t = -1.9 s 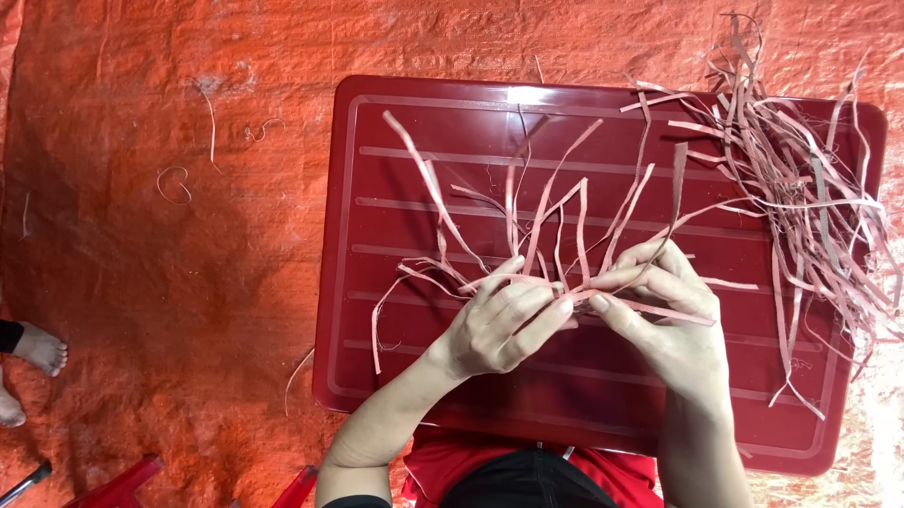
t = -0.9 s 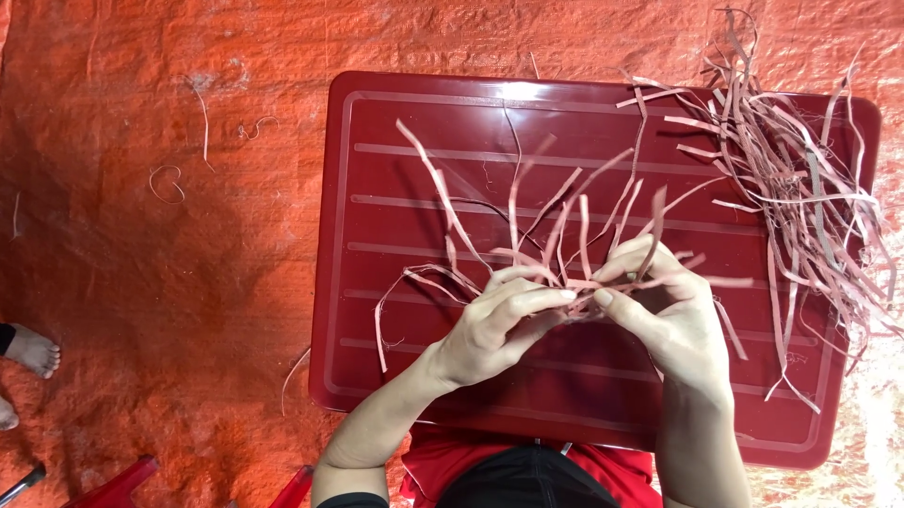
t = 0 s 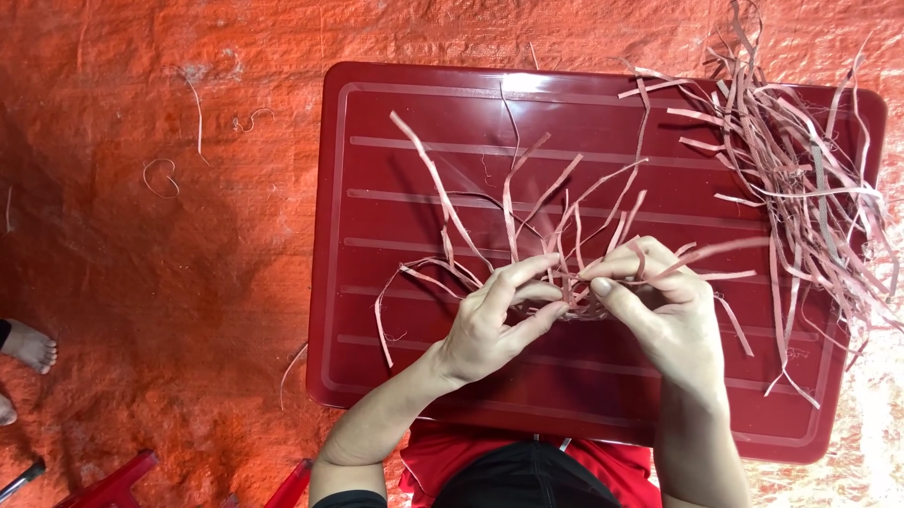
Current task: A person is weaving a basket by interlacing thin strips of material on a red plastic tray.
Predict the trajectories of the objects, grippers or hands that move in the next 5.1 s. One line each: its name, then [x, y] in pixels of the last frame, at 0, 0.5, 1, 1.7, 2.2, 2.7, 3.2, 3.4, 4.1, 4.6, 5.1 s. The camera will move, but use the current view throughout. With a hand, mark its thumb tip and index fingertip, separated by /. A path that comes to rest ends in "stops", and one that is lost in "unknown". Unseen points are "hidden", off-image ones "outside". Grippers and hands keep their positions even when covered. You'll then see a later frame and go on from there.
partly woven pink basket: [572, 289] [576, 291] [570, 291] [574, 286] [576, 282] [573, 274] [559, 272] [554, 270] [544, 268] stops
left hand: [562, 304]/[557, 263] [567, 304]/[581, 282] [562, 300]/[569, 279] [578, 333]/[568, 284] [571, 308]/[568, 280] [565, 300]/[551, 270] [565, 294]/[554, 269] [556, 291]/[547, 268] [554, 287]/[542, 262] [546, 289]/[505, 269] [522, 279]/[515, 282]
right hand: [590, 282]/[585, 280] [597, 286]/[589, 275] [579, 301]/[584, 264] [591, 270]/[593, 272] [590, 272]/[595, 264] [608, 281]/[645, 213] [578, 261]/[584, 256] [570, 278]/[571, 262] [570, 281]/[549, 256] [585, 279]/[557, 265] [597, 278]/[551, 270]

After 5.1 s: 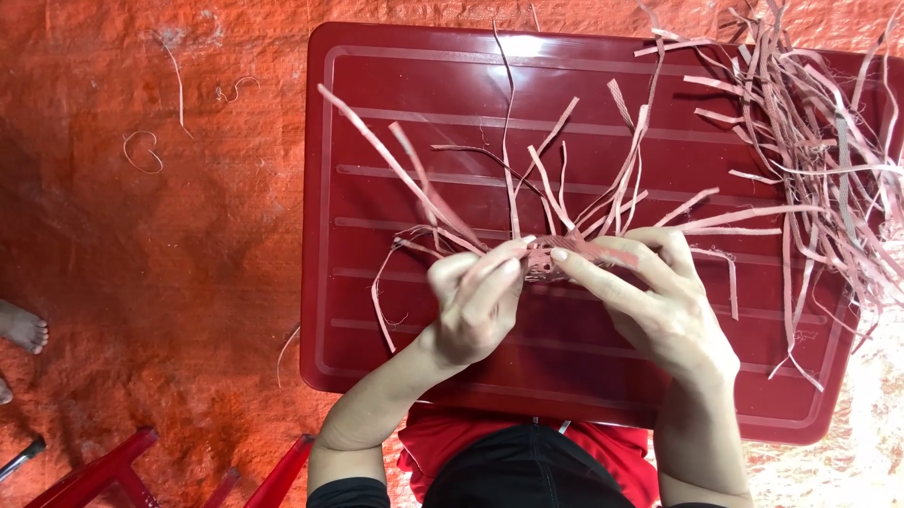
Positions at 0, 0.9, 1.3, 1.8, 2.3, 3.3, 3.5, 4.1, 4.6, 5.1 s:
left hand: [524, 265]/[517, 269] [516, 245]/[533, 239] [511, 253]/[530, 244] [543, 258]/[530, 252] [526, 254]/[522, 239] [537, 257]/[505, 254] [549, 270]/[513, 253] [570, 267]/[549, 236] [559, 254]/[556, 246] [551, 246]/[563, 248]
right hand: [605, 265]/[556, 256] [576, 265]/[551, 245] [586, 270]/[559, 243] [593, 264]/[556, 246] [577, 268]/[551, 247] [584, 273]/[554, 252] [583, 272]/[560, 255] [601, 258]/[568, 241] [594, 256]/[569, 244] [591, 269]/[607, 239]

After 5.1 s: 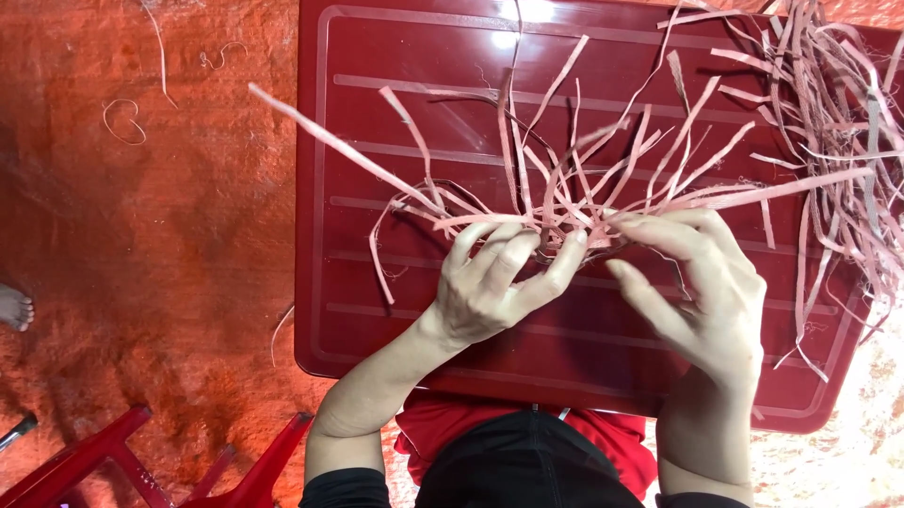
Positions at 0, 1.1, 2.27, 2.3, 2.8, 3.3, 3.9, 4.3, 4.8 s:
left hand: [566, 235]/[580, 238] [590, 251]/[588, 234] [573, 264]/[601, 259] [573, 266]/[601, 261] [589, 274]/[603, 270] [592, 271]/[612, 269] [578, 258]/[607, 257] [574, 246]/[572, 234] [566, 239]/[562, 227]
right hand: [608, 259]/[629, 228] [626, 225]/[639, 232] [622, 267]/[615, 233] [624, 269]/[618, 237] [650, 261]/[654, 263] [647, 246]/[636, 227] [680, 286]/[657, 263] [619, 268]/[636, 258] [590, 242]/[579, 234]

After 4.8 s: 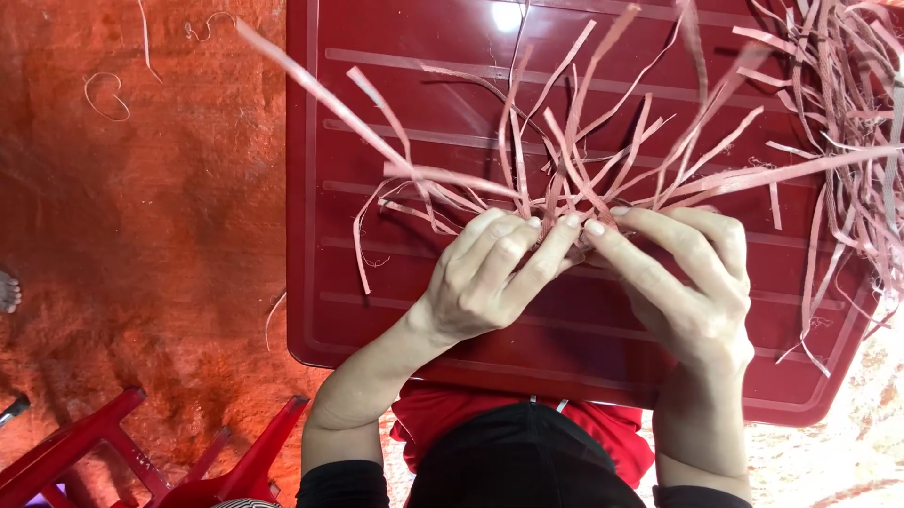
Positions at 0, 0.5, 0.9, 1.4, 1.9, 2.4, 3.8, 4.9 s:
partly woven pink basket: [573, 222] [574, 219] [570, 219] [572, 213] [570, 218] [568, 215] [545, 264] [568, 236]
left hand: [574, 232]/[571, 219] [578, 249]/[564, 217] [573, 255]/[553, 225] [565, 242]/[574, 248] [566, 258]/[580, 253] [547, 272]/[568, 254] [515, 317]/[471, 294] [564, 257]/[555, 244]
right hand: [600, 235]/[589, 227] [608, 227]/[592, 225] [599, 230]/[598, 235] [600, 247]/[596, 248] [620, 255]/[609, 258] [597, 261]/[581, 256] [652, 264]/[668, 270] [636, 247]/[627, 245]

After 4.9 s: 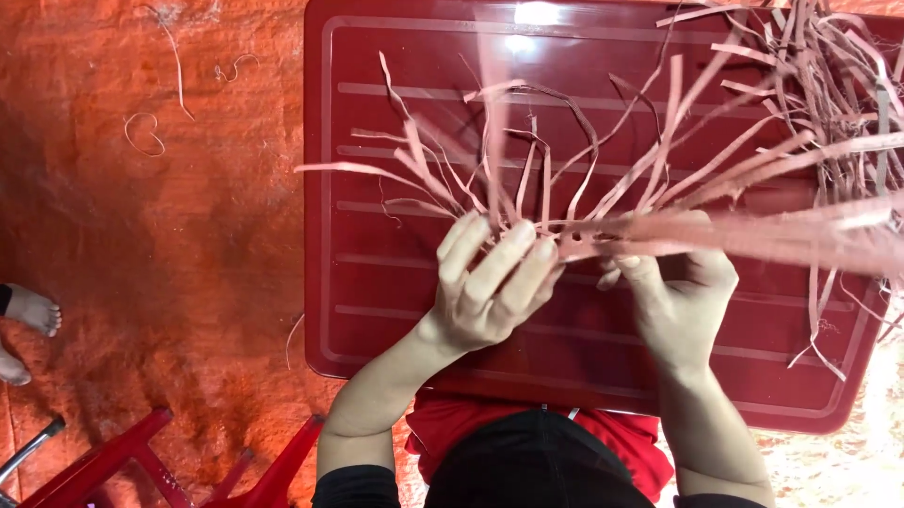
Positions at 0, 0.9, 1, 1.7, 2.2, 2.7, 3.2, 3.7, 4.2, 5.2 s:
partly woven pink basket: [559, 240] [563, 214] [566, 214] [568, 231] [556, 246] [547, 248] [543, 242] [541, 243] [551, 239] [548, 235]
left hand: [556, 259]/[545, 246] [554, 227]/[560, 186] [555, 230]/[562, 190] [568, 256]/[588, 220] [590, 273]/[577, 252] [587, 272]/[572, 274] [580, 283]/[572, 270] [569, 288]/[572, 269] [573, 282]/[575, 250] [565, 259]/[563, 233]
right hand: [623, 248]/[617, 247] [613, 187]/[627, 207] [612, 190]/[639, 203] [625, 203]/[626, 178] [593, 255]/[590, 227] [590, 289]/[576, 269] [582, 260]/[571, 274] [567, 316]/[571, 272] [580, 254]/[573, 254] [597, 293]/[580, 270]

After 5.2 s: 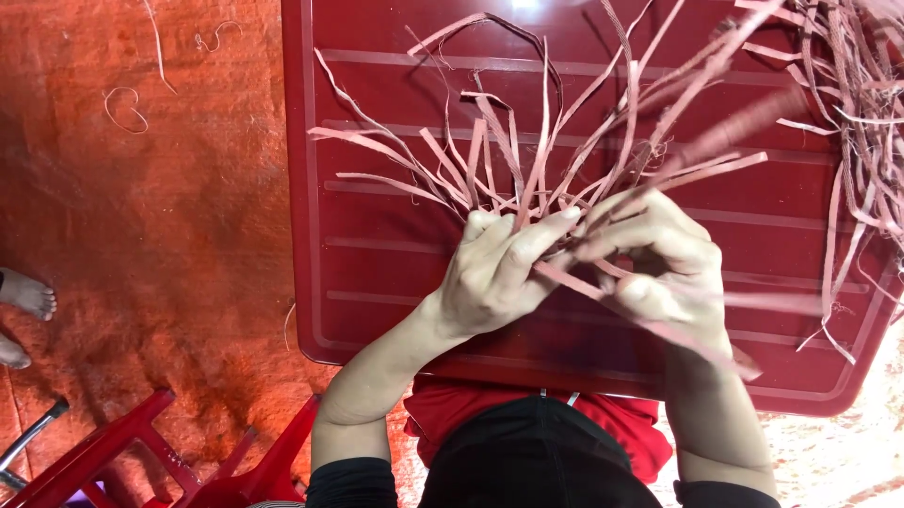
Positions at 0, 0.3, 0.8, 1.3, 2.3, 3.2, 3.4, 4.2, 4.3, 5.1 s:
partly woven pink basket: [551, 220] [548, 219] [553, 218] [555, 218] [566, 212] [560, 195] [561, 196] [562, 206] [562, 208] [558, 219]
left hand: [569, 246]/[568, 218] [563, 241]/[570, 222] [566, 251]/[581, 227] [543, 257]/[542, 239] [562, 232]/[545, 205] [554, 242]/[561, 222] [582, 277]/[565, 224] [560, 244]/[549, 238] [555, 244]/[556, 224] [564, 260]/[577, 222]
right hand: [604, 285]/[585, 257] [585, 239]/[569, 219] [583, 228]/[592, 230] [585, 226]/[590, 220] [604, 229]/[605, 218] [571, 238]/[584, 222] [572, 240]/[585, 230] [595, 243]/[588, 213] [614, 240]/[587, 211] [579, 220]/[582, 196]

